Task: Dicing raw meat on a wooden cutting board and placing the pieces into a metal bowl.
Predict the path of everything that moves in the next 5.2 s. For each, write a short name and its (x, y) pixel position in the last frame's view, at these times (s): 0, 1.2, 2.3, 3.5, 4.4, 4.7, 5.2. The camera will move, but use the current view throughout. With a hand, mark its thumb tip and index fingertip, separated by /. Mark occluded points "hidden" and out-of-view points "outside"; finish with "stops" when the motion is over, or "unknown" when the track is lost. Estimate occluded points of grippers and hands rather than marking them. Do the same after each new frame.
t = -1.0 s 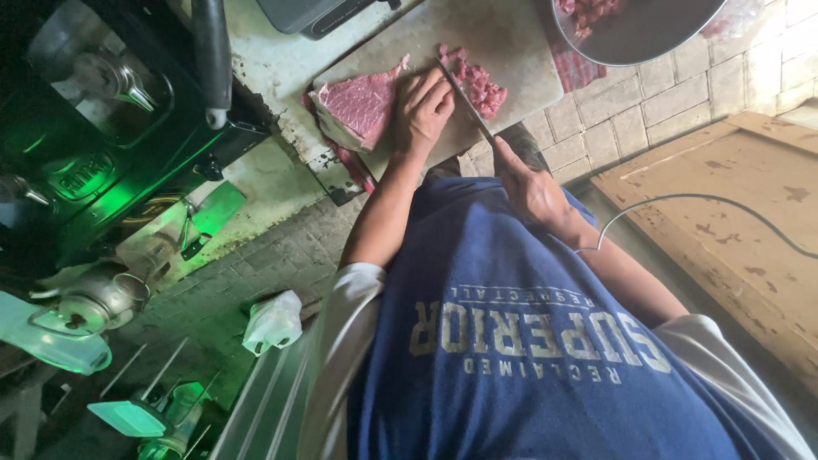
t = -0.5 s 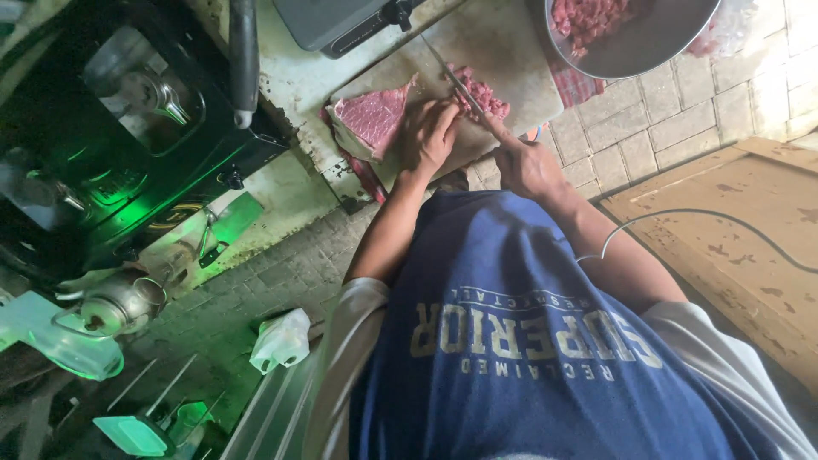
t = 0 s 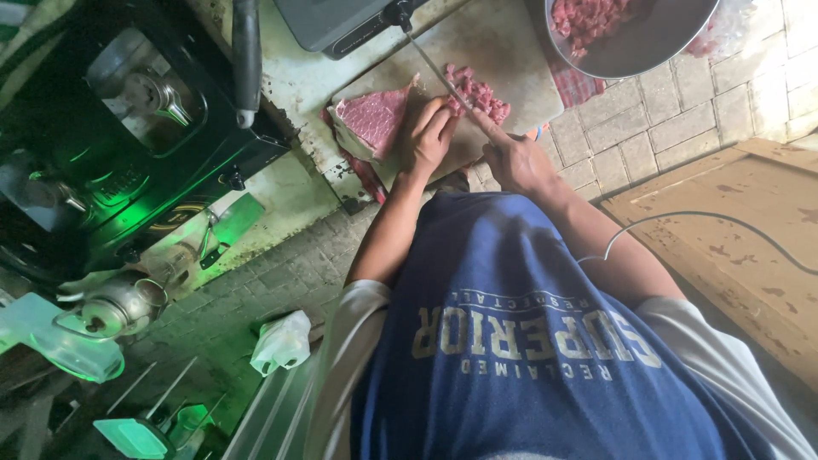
kitchen knife: (446, 79) (464, 111) (490, 108) (757, 105) (550, 91) (545, 91) (538, 94)
handful of diced meat: (479, 95) (479, 95) (477, 98) outside hidden hidden hidden
handful of diced meat: hidden hidden hidden (466, 76) (498, 96) (507, 96) (496, 86)
left hand: (458, 112)/(458, 112) (453, 107)/(453, 104) (440, 122)/(443, 116) (649, 18)/outside (521, 102)/(467, 59) (518, 123)/(486, 62) (496, 121)/(465, 56)
right hand: (489, 149)/(474, 111) (502, 170)/(494, 138) (517, 148)/(504, 116) (800, 193)/(814, 195) (607, 132)/(598, 126) (598, 132)/(582, 115) (584, 134)/(567, 120)

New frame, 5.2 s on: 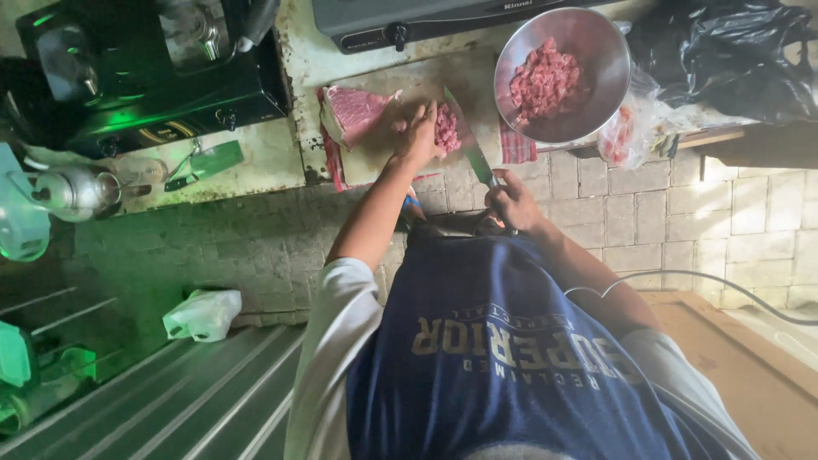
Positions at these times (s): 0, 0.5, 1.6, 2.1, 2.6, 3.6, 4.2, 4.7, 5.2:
kitchen knife: (470, 143) (449, 145) (573, 104) (591, 96) (499, 110) (443, 133) (441, 135) (445, 112) (440, 104)
handful of diced meat: (446, 129) (444, 130) (539, 96) hidden hidden hidden hidden hidden hidden
small clump of raw meat strips: (400, 126) (400, 126) (400, 126) (400, 126) (405, 133) (440, 127) (424, 134) stops
left hand: (442, 159)/(431, 98) (448, 147)/(442, 122) (566, 51)/(571, 52) (560, 87)/(580, 79) (390, 122)/(381, 116) (435, 142)/(439, 126) (423, 155)/(407, 137) (425, 121)/(424, 125) (426, 147)/(422, 123)
right hand: (495, 187)/(489, 173) (457, 184)/(455, 168) (557, 162)/(559, 148) (564, 166)/(573, 152) (503, 184)/(509, 163) (454, 179)/(459, 156) (452, 185)/(457, 160) (462, 177)/(461, 147) (467, 158)/(459, 134)

